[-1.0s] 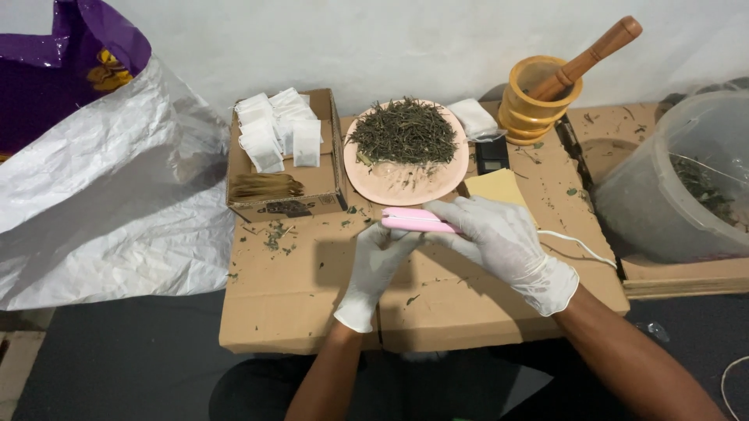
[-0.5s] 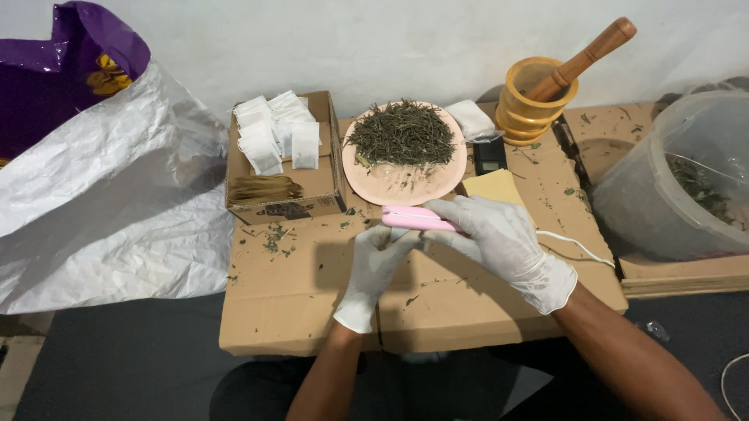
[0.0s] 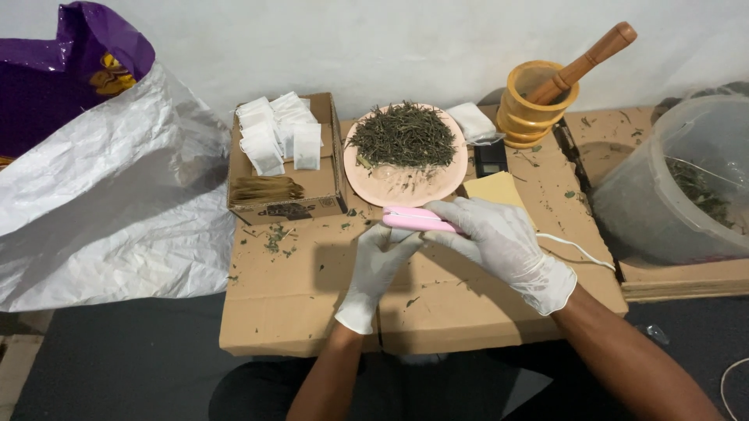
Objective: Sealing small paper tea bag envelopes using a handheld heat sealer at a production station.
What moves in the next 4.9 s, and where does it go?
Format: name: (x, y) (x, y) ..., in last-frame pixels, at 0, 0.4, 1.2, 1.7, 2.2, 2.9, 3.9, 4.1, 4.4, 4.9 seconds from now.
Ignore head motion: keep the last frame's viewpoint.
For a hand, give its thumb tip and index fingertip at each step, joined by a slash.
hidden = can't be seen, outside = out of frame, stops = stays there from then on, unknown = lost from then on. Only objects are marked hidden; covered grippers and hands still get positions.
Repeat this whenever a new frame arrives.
pink handheld heat sealer: (425, 220) (426, 220) (428, 217) (428, 217) (429, 217) (431, 212) (430, 212) (431, 213) (432, 214) (446, 212)
left hand: (430, 238)/(425, 238) (427, 234)/(422, 235) (428, 233)/(425, 236) (428, 234)/(425, 236) (427, 235)/(424, 231) (419, 222)/(420, 229) (426, 221)/(419, 238) (427, 224)/(418, 240) (430, 224)/(421, 241) (415, 221)/(412, 232)
right hand: (429, 234)/(429, 213) (425, 233)/(426, 211) (428, 232)/(423, 209) (427, 233)/(421, 208) (428, 230)/(421, 206) (428, 223)/(423, 200) (427, 224)/(421, 204) (427, 225)/(421, 205) (428, 226)/(421, 205) (443, 224)/(440, 197)

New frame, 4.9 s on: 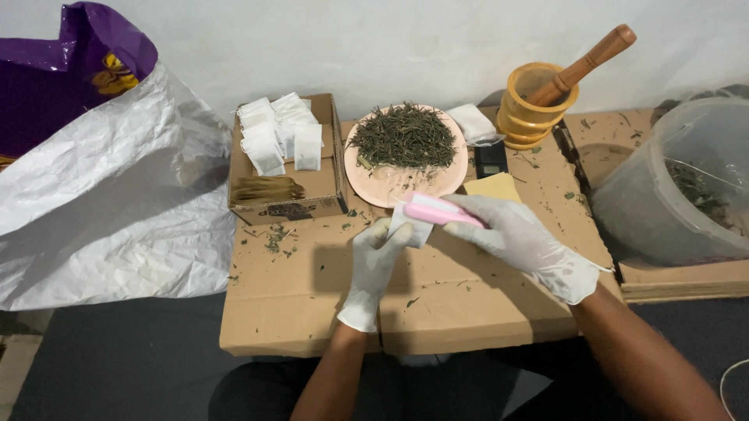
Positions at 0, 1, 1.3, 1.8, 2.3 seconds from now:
pink handheld heat sealer: (446, 213) (552, 186) (544, 194) stops
small white paper tea bag: (411, 226) (399, 224) (394, 222) stops
left hand: (415, 223)/(413, 233) (395, 225)/(399, 238) (395, 218)/(393, 229) stops
right hand: (444, 225)/(441, 198) (543, 197)/(565, 199) (534, 209)/(559, 196) (538, 197)/(557, 184) (498, 255)/(496, 204)

